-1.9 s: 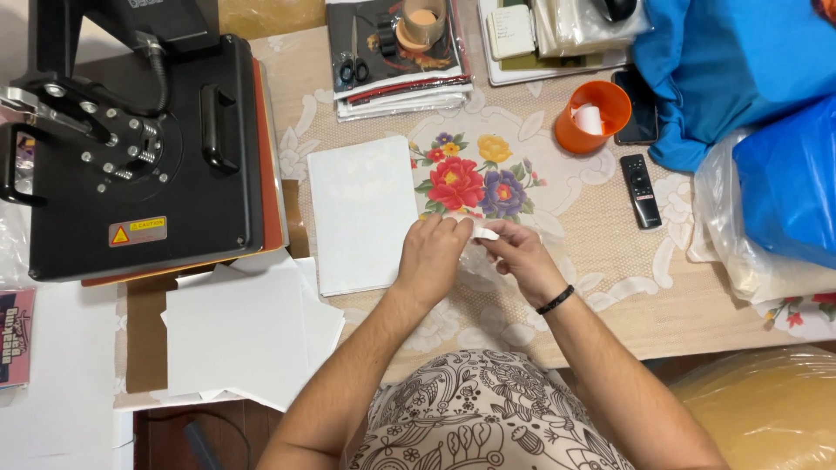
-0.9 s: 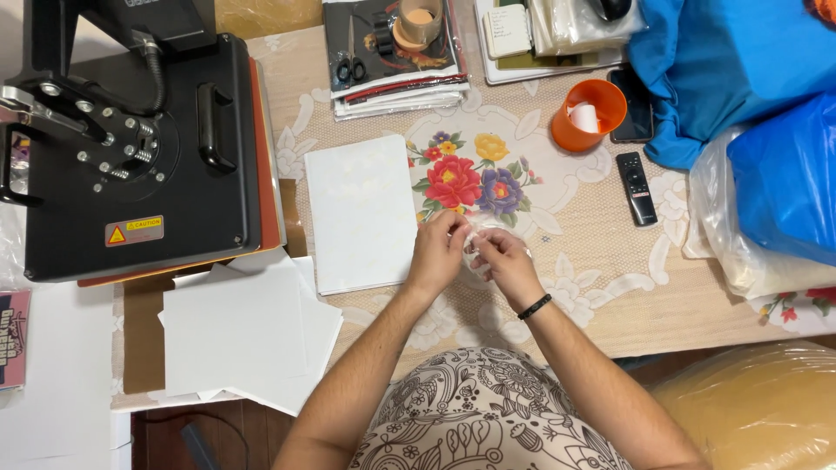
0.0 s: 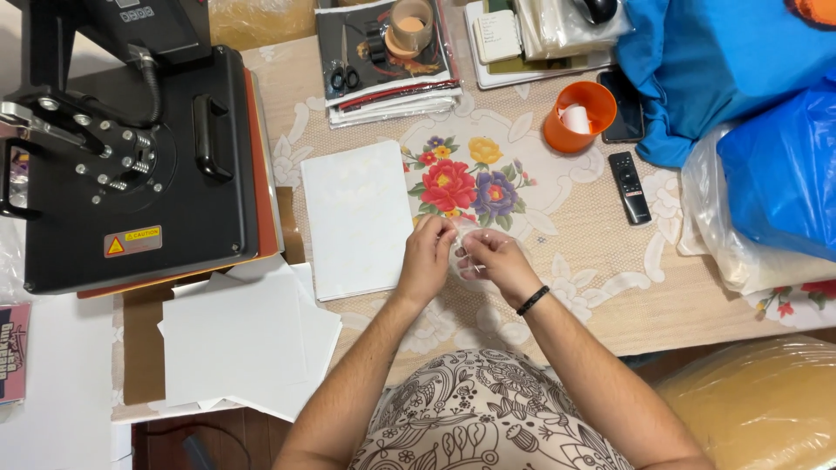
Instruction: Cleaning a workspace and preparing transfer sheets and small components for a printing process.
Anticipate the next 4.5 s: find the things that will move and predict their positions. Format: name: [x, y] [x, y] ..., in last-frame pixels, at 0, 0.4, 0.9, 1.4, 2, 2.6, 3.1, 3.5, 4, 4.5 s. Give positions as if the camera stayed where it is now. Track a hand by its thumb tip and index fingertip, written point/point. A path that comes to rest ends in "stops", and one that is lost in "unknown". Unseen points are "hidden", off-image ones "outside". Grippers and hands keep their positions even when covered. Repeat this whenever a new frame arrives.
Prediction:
clear plastic bag of white scraps: [465, 255] [463, 248] [456, 232] [460, 240] [458, 242] [464, 255] [469, 264] [470, 259] [471, 249] [489, 258]
left hand: [455, 228]/[453, 232] [452, 229]/[450, 236] [441, 221]/[440, 228] [446, 225]/[444, 234] [438, 236]/[440, 246] [457, 244]/[461, 233] [463, 243]/[463, 244] [458, 237]/[453, 241] [450, 230]/[447, 234] [481, 235]/[476, 237]
right hand: [466, 241]/[462, 243] [465, 240]/[466, 246] [463, 232]/[453, 231] [461, 236]/[458, 239] [461, 237]/[468, 238] [463, 239]/[457, 243] [489, 246]/[481, 253] [493, 247]/[485, 253] [516, 236]/[502, 238] [487, 267]/[480, 236]

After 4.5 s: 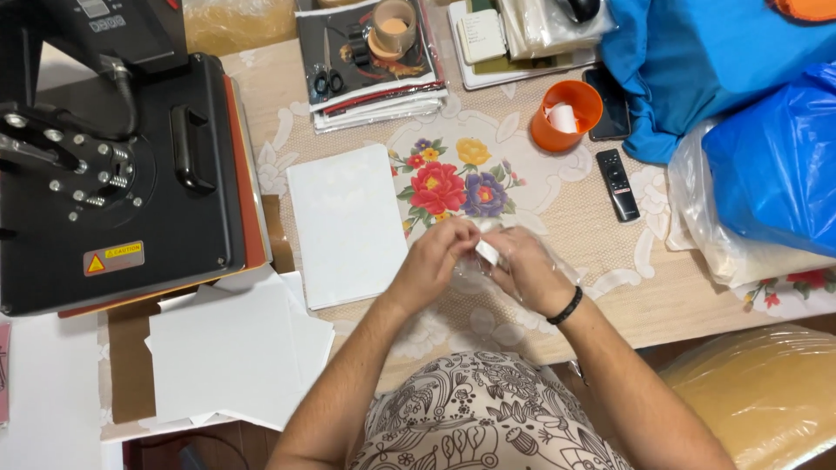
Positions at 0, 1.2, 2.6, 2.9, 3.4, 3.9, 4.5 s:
clear plastic bag of white scraps: [481, 264] [480, 235] [455, 129] stops
orange plastic cup: [566, 115] [566, 115] [539, 149] [542, 154] [525, 164] [524, 166] [515, 168]
small white tape roll: [562, 119] [562, 119] [562, 119] [529, 153] [597, 137] [569, 156] [562, 173]
left hand: [472, 241]/[466, 243] [425, 256]/[420, 218] [537, 194]/[503, 137] [537, 187]/[516, 137] [534, 194]/[491, 142] [533, 200]/[507, 149] [510, 203]/[481, 155]
right hand: [479, 272]/[471, 240] [532, 214]/[512, 219] [546, 183]/[543, 177] [523, 190]/[527, 173] [571, 153]/[592, 132] [556, 170]/[577, 149] [516, 230]/[520, 224]

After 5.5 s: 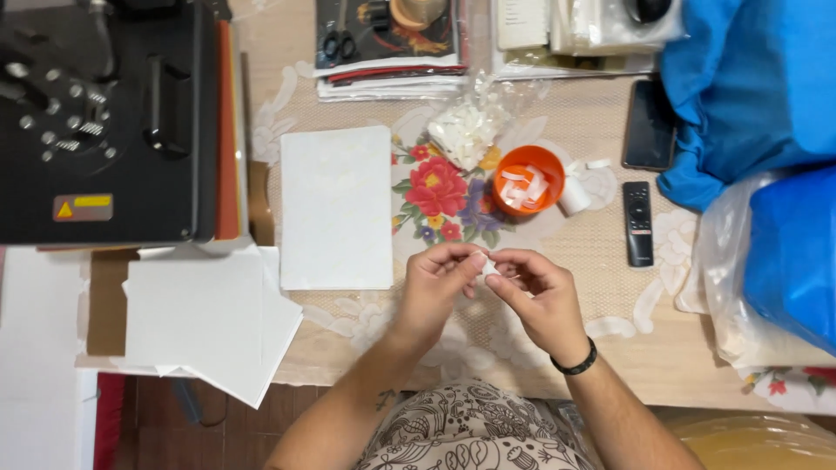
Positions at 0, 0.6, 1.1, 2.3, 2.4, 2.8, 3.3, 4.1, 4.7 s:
orange plastic cup: [526, 181] [526, 181] [526, 181] [526, 181] [526, 181] [526, 181] [582, 160] [595, 156] [595, 156]
small white tape piece: [489, 266] [362, 310] hidden hidden hidden hidden [620, 180] [445, 287] [317, 324]
glossy white blank sheet: [193, 311] [193, 311] [197, 306] [434, 266] [416, 286] [449, 307] [471, 298] [388, 307] [388, 307]
glossy white blank sheet: [270, 339] [270, 339] [270, 339] [270, 339] [270, 339] [270, 339] [270, 339] [228, 312] [226, 311]
left hand: [485, 259]/[486, 255] [279, 317]/[277, 307] [159, 324]/[127, 331] [347, 323]/[356, 320] [388, 320]/[395, 317] [412, 336]/[417, 321] [430, 322]/[431, 310] [292, 351]/[260, 320] [283, 356]/[263, 322]
right hand: [487, 279]/[492, 263] [360, 316]/[353, 309] [271, 298]/[283, 295] [479, 341]/[482, 361] [469, 344]/[471, 365] [552, 273]/[562, 265] [607, 175]/[614, 169] [431, 287]/[440, 274] [297, 331]/[308, 324]

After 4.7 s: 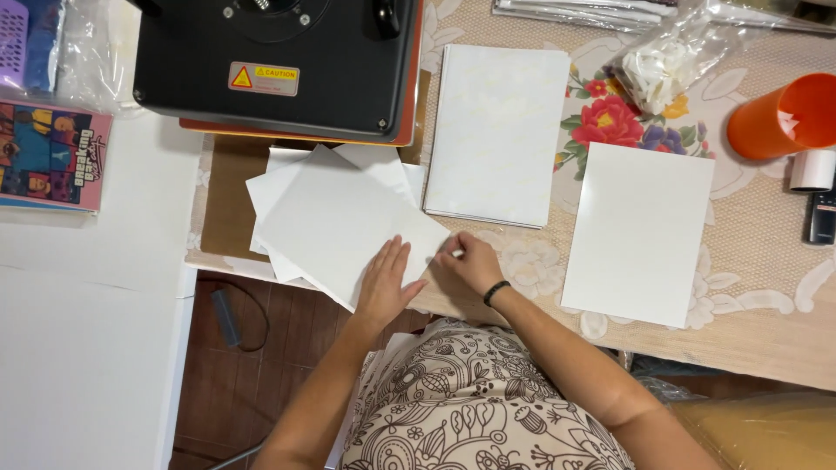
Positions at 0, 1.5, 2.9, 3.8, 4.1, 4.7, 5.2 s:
small white tape piece: [457, 253] [454, 266] [669, 235] hidden hidden hidden hidden
glossy white blank sheet: [350, 228] [378, 275] [655, 228] stops
transfer sheet with circle pattern: hidden [309, 223] [309, 223] [360, 243] [390, 261] [501, 209] [555, 130]
left hand: [423, 280]/[404, 243] [335, 312]/[335, 308] [483, 267]/[470, 248] [355, 304]/[349, 303] [376, 323]/[366, 315] [452, 286]/[448, 272] [441, 204]/[435, 198]
right hand: [437, 256]/[446, 253] [425, 271]/[426, 277] [664, 237]/[673, 230] [450, 247]/[450, 254] [456, 219]/[452, 234] [593, 243]/[595, 228] [612, 184]/[607, 184]

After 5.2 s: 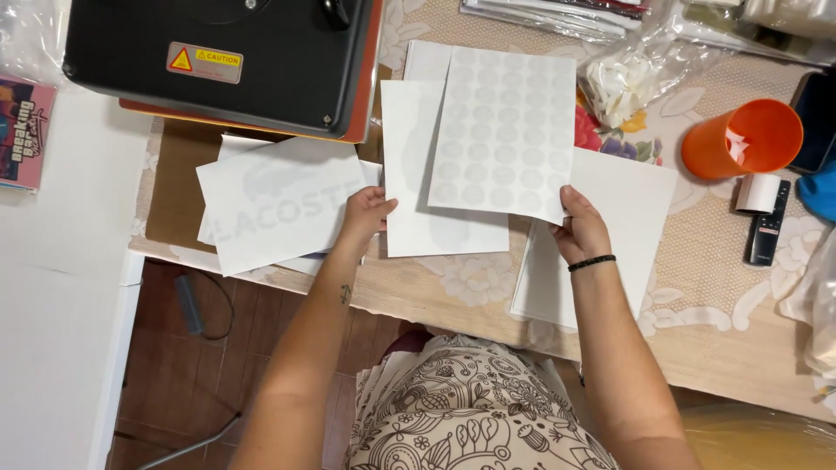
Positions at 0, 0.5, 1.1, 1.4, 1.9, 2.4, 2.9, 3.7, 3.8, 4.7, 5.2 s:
transfer sheet with circle pattern: [503, 133] [496, 119] [395, 131] [395, 131] [395, 131] [395, 131] [395, 131] hidden hidden hidden hidden
transfer sheet with faint gray graphic: [425, 183] [439, 192] [390, 143] hidden hidden hidden hidden hidden hidden hidden hidden
Lacoste logo transfer sheet: [285, 206] [285, 206] [283, 203] [291, 201] [300, 249] [424, 248] [483, 213] [456, 148] stops
curled transfer sheet with dark blue print: [308, 264] [308, 264] [308, 264] [308, 264] [308, 264] [308, 264] [308, 264] [276, 191] [274, 192] [338, 253] [621, 270]
left hand: [395, 201]/[391, 194] [396, 176]/[391, 163] [364, 248]/[340, 209] [361, 247]/[349, 223] [332, 312]/[334, 300] [408, 348]/[406, 339] [436, 279]/[440, 269] [366, 225]/[365, 200] [361, 260]/[352, 218] [287, 301]/[288, 297] [600, 417]/[576, 403]
right hand: [563, 191]/[559, 190] [574, 159]/[568, 156] [514, 211]/[526, 205] [476, 232]/[473, 230] [403, 191]/[379, 226] [526, 265]/[519, 268] [562, 247]/[559, 245] [520, 236]/[519, 237] [493, 247]/[491, 248] [413, 257]/[411, 256] [618, 272]/[609, 281]

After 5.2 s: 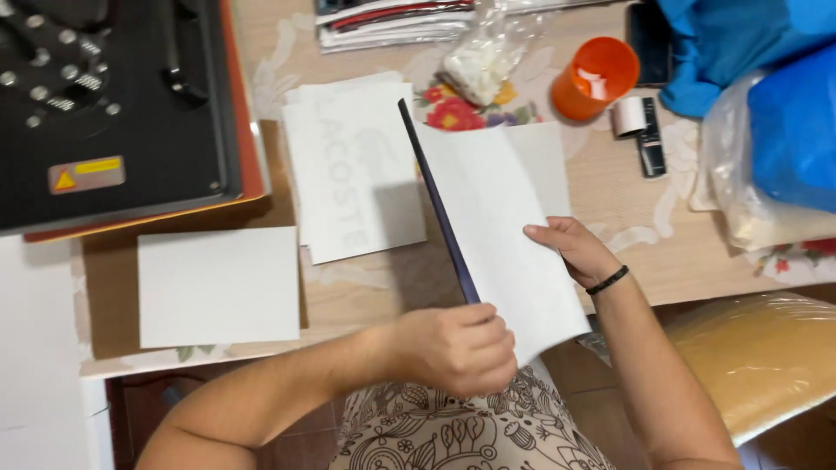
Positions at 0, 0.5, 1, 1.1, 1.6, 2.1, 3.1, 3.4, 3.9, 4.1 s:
small white tape piece: hidden hidden hidden hidden [511, 277] [535, 278] [602, 271] [580, 267] [537, 281] [534, 277]
curled transfer sheet with dark blue print: [494, 228] [512, 204] [512, 197] stops
left hand: [514, 365]/[494, 361] [488, 300]/[488, 289] [505, 289]/[502, 270] [509, 263]/[508, 255] [520, 276]/[517, 273] [534, 283]/[533, 274] [603, 279]/[608, 273] [583, 280]/[589, 270] [538, 295]/[536, 290] [523, 292]/[532, 296]
right hand: [525, 231]/[522, 242] [543, 213]/[548, 219] [589, 200]/[582, 217] [586, 209]/[569, 233] [549, 244]/[518, 247] [538, 281]/[542, 259] [603, 272]/[605, 251] [581, 269]/[588, 244] [543, 284]/[540, 270] [538, 277]/[531, 266]

